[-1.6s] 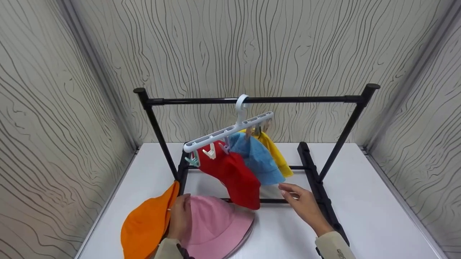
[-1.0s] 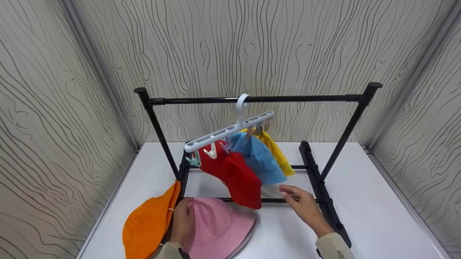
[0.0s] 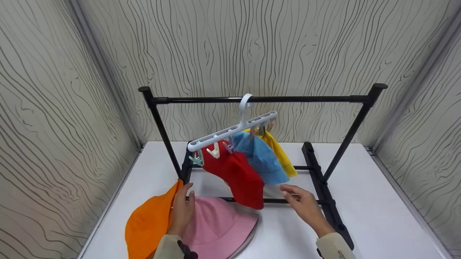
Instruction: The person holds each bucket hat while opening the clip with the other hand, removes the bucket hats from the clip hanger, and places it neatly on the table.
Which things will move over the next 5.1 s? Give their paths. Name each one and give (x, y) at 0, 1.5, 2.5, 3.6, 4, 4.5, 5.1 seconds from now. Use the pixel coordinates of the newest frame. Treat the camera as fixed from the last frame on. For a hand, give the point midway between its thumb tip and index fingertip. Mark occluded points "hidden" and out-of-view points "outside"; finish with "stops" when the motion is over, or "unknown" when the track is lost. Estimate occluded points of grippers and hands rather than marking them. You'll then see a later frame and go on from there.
left hand: (199, 193) (208, 157) (221, 152) (234, 152) (244, 152) (248, 153) (250, 152)
right hand: (287, 195) (275, 180) (261, 170) (254, 164) stops

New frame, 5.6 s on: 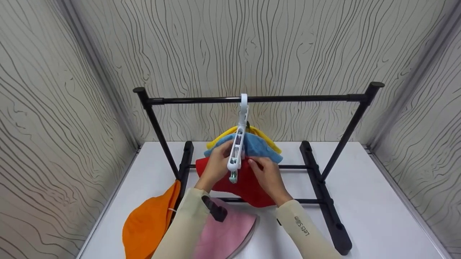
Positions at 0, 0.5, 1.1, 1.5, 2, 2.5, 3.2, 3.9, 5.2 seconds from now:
red bucket hat: (240, 181) (242, 183) (243, 183) (243, 185) (245, 186) (248, 188) (250, 190) (253, 196) (258, 209)
left hand: (248, 153) (248, 151) (247, 150) (247, 151) (248, 155) (247, 153) (247, 153) (248, 153) (244, 167)
right hand: (254, 165) (255, 165) (255, 166) (255, 168) (258, 172) (263, 174) (265, 177) (268, 183) (271, 193)

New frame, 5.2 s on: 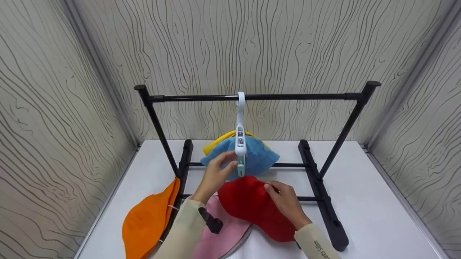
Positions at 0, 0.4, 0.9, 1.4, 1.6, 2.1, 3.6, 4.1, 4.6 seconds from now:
red bucket hat: (256, 206) (258, 209) (262, 213) (266, 216) (268, 216) (271, 217) (278, 219) stops
left hand: (243, 164) (240, 168) (238, 172) (235, 175) (235, 176) (233, 177) (232, 187) (230, 191) (227, 192)
right hand: (269, 190) (270, 194) (276, 198) (284, 200) (286, 200) (293, 203) (304, 213) (307, 216) (309, 215)

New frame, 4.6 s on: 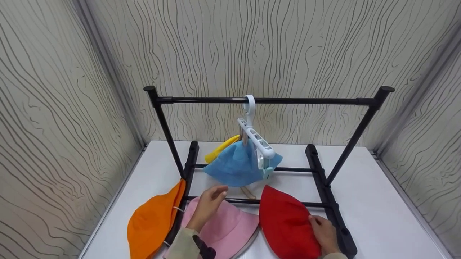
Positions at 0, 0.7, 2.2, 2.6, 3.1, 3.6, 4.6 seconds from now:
red bucket hat: (287, 223) (282, 215) stops
left hand: (233, 195) (231, 191) (233, 159) (234, 155) (238, 151) (241, 146) (243, 145)
right hand: (315, 222) (316, 217) (286, 173) (279, 165) (272, 160) (263, 152) unknown

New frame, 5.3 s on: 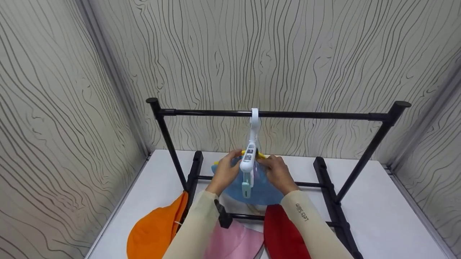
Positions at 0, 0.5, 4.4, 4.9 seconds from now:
light blue bucket hat: (251, 183) (256, 185) (259, 192) (259, 192)
left hand: (248, 162) (253, 159) (257, 155) unknown
right hand: (265, 169) (267, 174) (264, 180) (266, 180)

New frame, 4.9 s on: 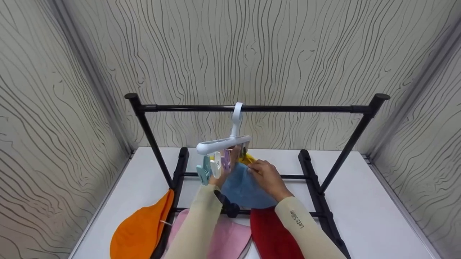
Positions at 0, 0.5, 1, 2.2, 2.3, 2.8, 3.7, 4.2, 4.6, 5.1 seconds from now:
light blue bucket hat: (246, 186) (248, 186) (250, 187) (264, 193) (265, 193) (275, 196) (298, 201) (310, 204) (318, 208) (327, 211)
right hand: (252, 175) (255, 173) (259, 172) (268, 176) (270, 177) (283, 180) (313, 186) (328, 188) (340, 191) (355, 194)

